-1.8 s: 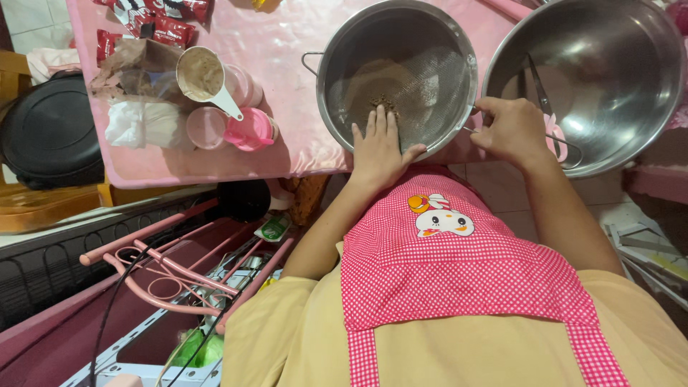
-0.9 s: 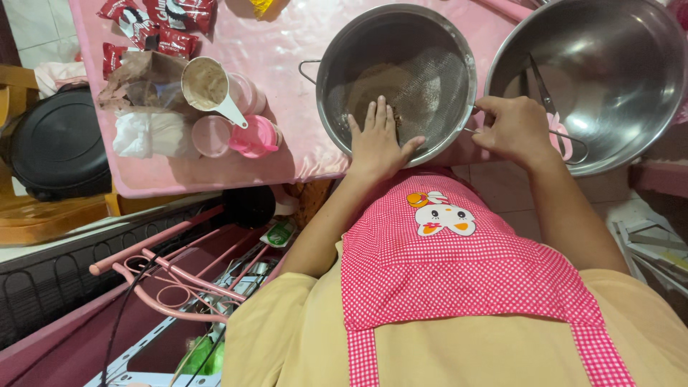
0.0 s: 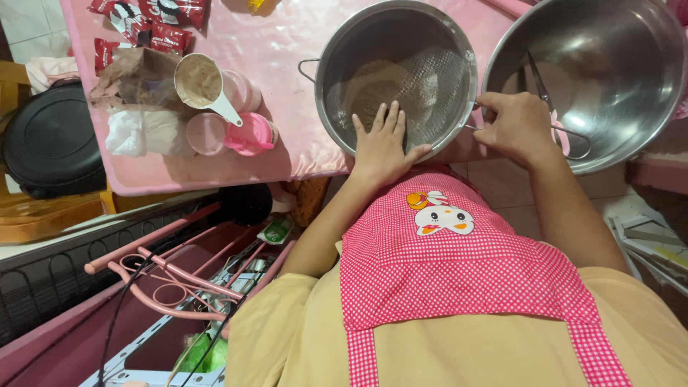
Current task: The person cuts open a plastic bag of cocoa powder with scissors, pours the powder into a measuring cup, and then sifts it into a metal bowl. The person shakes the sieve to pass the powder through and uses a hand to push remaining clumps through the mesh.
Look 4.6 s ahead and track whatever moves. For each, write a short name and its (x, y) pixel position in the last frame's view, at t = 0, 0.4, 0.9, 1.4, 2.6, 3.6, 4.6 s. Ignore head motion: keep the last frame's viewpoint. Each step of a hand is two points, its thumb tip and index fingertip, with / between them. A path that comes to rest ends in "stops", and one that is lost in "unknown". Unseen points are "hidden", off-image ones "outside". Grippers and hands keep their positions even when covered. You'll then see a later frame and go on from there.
left hand: (431, 147)/(402, 114) (419, 150)/(384, 122) (426, 146)/(390, 115) (424, 135)/(389, 106) (432, 142)/(398, 117) (422, 139)/(386, 107) (402, 145)/(364, 114)

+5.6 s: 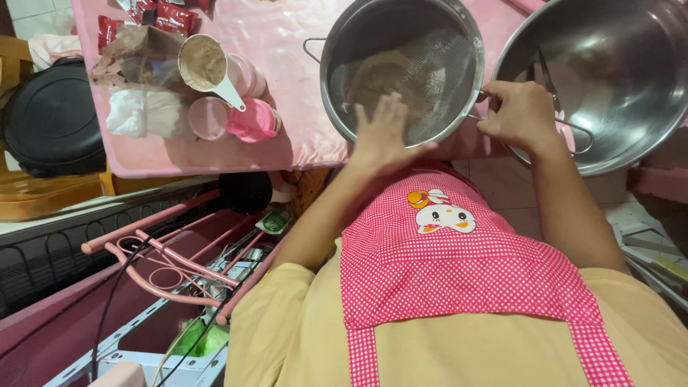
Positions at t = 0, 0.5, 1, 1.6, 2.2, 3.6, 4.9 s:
round metal mesh sieve: (403, 72) (400, 74) (400, 75) (398, 72) (407, 64) (400, 57) (414, 56)
left hand: (439, 146)/(405, 104) (460, 154)/(441, 107) (449, 160)/(426, 121) (468, 143)/(449, 99) (445, 144)/(412, 109) (447, 143)/(425, 96) (396, 134)/(371, 93)
right hand: (482, 115)/(480, 100) (479, 119)/(478, 101) (474, 119)/(478, 98) (479, 113)/(477, 98) (494, 111)/(485, 87) (487, 108)/(484, 91) (495, 121)/(496, 106)

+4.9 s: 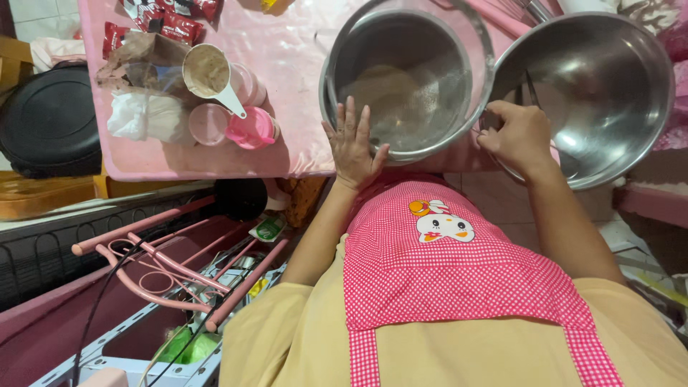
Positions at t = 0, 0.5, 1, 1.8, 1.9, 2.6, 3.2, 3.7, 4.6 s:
round metal mesh sieve: (410, 72) (420, 56) (415, 59) (408, 71) (407, 73) (437, 60) (428, 67) (411, 44) outside
left hand: (391, 144)/(368, 105) (391, 143)/(382, 118) (395, 134)/(381, 98) (386, 142)/(365, 104) (387, 144)/(367, 104) (411, 140)/(386, 104) (416, 140)/(383, 112) (388, 113)/(356, 84) (348, 69)/(314, 38)
right hand: (485, 136)/(486, 122) (491, 121)/(493, 110) (474, 130)/(478, 112) (477, 131)/(480, 121) (480, 133)/(484, 128) (491, 134)/(505, 114) (493, 131)/(505, 110) (476, 113)/(489, 91) (443, 62)/(453, 31)

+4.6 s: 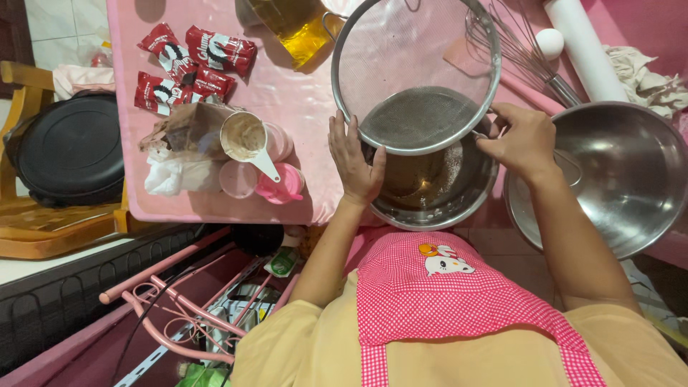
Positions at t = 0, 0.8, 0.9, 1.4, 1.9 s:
round metal mesh sieve: (416, 72) (415, 16) (410, 17) (398, 31) (406, 35)
left hand: (384, 146)/(352, 116) (377, 102)/(343, 73) (382, 100)/(350, 69) (369, 97)/(341, 71) (375, 128)/(343, 102)
right hand: (475, 139)/(484, 111) (472, 79)/(478, 55) (467, 75)/(474, 54) (457, 78)/(461, 60) (469, 72)/(474, 57)

